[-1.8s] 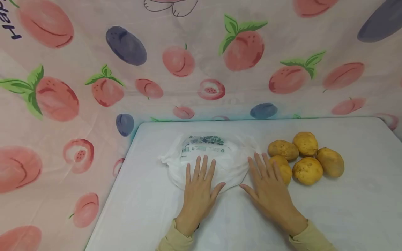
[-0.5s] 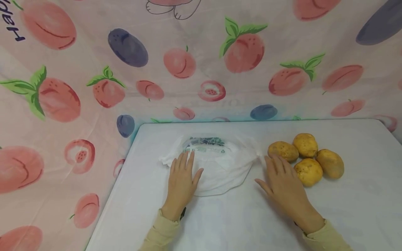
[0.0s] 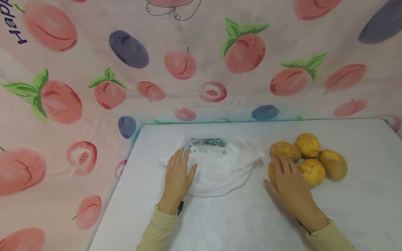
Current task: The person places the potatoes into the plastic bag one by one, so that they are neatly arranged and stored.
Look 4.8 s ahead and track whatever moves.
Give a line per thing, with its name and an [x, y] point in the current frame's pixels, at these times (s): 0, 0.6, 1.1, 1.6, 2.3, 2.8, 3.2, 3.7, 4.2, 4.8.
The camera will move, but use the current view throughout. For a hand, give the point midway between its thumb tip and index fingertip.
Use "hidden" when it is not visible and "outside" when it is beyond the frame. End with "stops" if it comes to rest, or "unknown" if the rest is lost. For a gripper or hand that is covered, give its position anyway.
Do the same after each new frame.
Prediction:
yellow potato: [280, 172] [280, 172] [280, 172] [280, 171] [276, 168] [275, 162] [273, 157] [264, 157] [253, 156] [239, 157]
left hand: [193, 156] [183, 151] [177, 151] [176, 153] stops
right hand: [269, 169] [272, 171] [275, 173] [274, 173] [271, 168] [271, 162] [269, 158] [261, 158] [252, 158] [237, 157]

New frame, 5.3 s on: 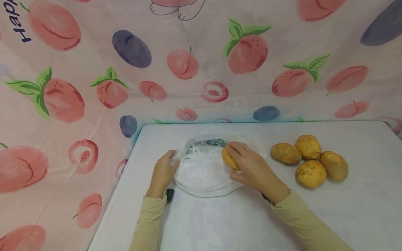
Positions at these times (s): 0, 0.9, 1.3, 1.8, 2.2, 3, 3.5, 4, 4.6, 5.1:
yellow potato: [231, 157] [215, 157] [208, 156] [202, 154] [199, 154] [195, 152] stops
right hand: [229, 158] [214, 159] [207, 159] [202, 157] [198, 156] [193, 153] [193, 153] [192, 149] [193, 147] [195, 151]

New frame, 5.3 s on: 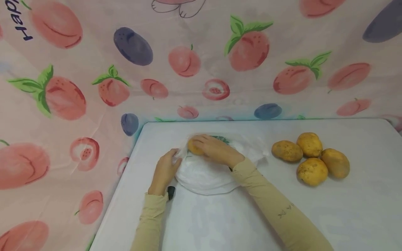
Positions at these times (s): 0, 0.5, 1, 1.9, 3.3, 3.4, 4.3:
right hand: [198, 149] [206, 149] [217, 150] [237, 149] [270, 145] [272, 145] [277, 149]

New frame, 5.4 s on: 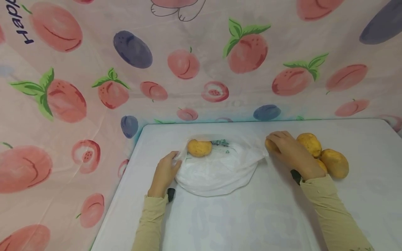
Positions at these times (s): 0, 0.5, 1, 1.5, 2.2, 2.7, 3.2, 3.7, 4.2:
brownish oblong potato: [276, 144] [272, 140] [266, 137] [259, 137] [243, 141] [234, 146] [225, 148] [220, 150] [220, 149]
right hand: [270, 145] [267, 141] [262, 138] [256, 138] [240, 144] [231, 149] [223, 151] [218, 153] [217, 149]

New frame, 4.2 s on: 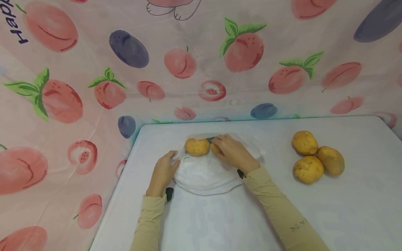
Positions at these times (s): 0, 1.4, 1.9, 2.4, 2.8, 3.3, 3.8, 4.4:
right hand: [215, 148] [212, 141] [210, 141] [210, 140] [212, 140] [218, 141] [224, 143] [236, 146]

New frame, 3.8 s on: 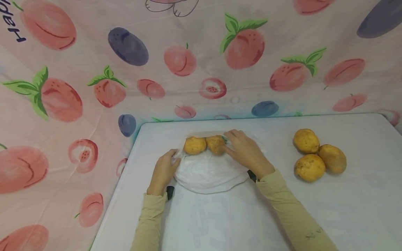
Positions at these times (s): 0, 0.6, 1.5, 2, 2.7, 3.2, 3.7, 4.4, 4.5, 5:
right hand: [225, 142] [237, 144] [259, 149] [272, 150] [283, 155] [289, 161] [290, 168] [295, 172] [295, 172] [291, 169]

